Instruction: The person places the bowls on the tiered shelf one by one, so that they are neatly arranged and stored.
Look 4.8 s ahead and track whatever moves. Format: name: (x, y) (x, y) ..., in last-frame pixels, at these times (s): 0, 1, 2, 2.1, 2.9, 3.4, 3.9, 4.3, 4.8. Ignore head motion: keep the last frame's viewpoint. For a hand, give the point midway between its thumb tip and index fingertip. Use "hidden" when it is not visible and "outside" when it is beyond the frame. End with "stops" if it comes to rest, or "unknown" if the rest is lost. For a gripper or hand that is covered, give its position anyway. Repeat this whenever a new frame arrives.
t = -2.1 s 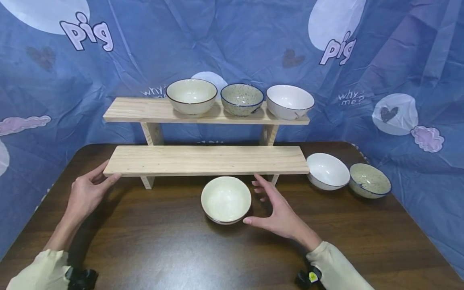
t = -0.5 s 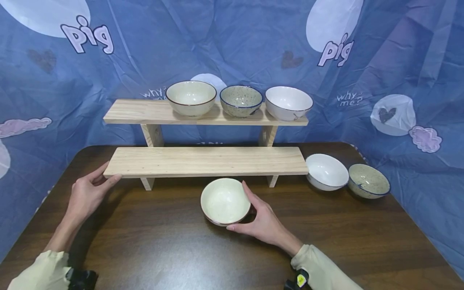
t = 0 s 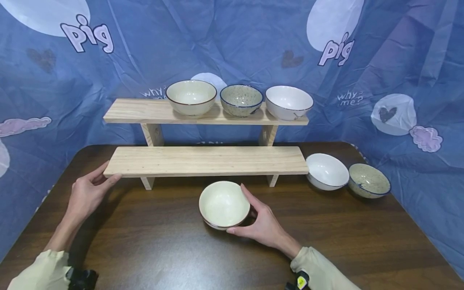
cream bowl with brown rim: (225, 205) (219, 187) (199, 160) (198, 157) (192, 151) stops
right hand: (233, 203) (229, 187) (212, 161) (210, 158) (203, 151) (204, 151) (221, 158) (243, 166) (264, 174)

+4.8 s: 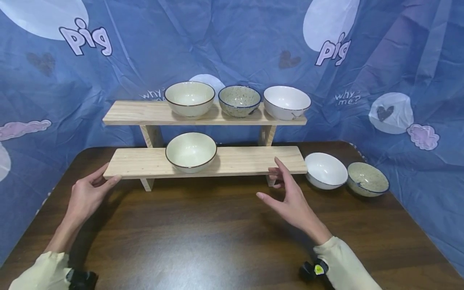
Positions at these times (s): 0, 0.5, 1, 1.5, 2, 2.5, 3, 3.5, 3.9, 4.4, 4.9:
white bowl: (326, 171) (326, 171) (326, 171) (326, 171) (326, 171) (325, 171) (325, 171) (325, 172) (327, 175) (331, 180) (331, 184)
right hand: (263, 174) (287, 179) (306, 185) (326, 184) (328, 177) (325, 173) (325, 173) (326, 174) (329, 178) (332, 183) (332, 187)

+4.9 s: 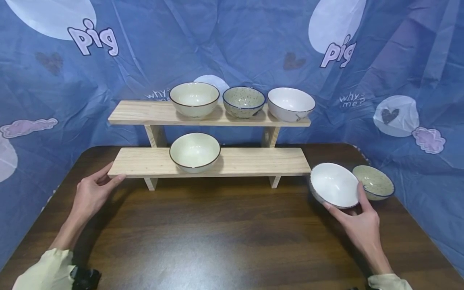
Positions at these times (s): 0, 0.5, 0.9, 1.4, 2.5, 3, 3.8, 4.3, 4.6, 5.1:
white bowl: (335, 186) (326, 185) (314, 180) (292, 171) (258, 155) (249, 152) stops
right hand: (336, 190) (329, 191) (316, 184) (297, 176) (264, 159) (255, 154) (289, 159) (342, 183) (359, 190) (370, 190)

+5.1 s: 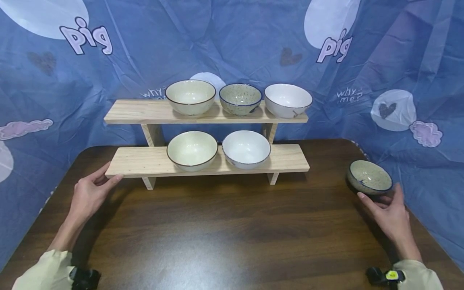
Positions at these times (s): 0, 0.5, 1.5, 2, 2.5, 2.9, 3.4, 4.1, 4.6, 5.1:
speckled green bowl with blue rim: (370, 178) (369, 178) (367, 178) (360, 175) (349, 169) (338, 166) (321, 162) (301, 154) (294, 151) (292, 151)
right hand: (368, 186) (370, 180) (366, 180) (359, 177) (348, 173) (339, 171) (323, 166) (303, 157) (296, 153) (294, 152)

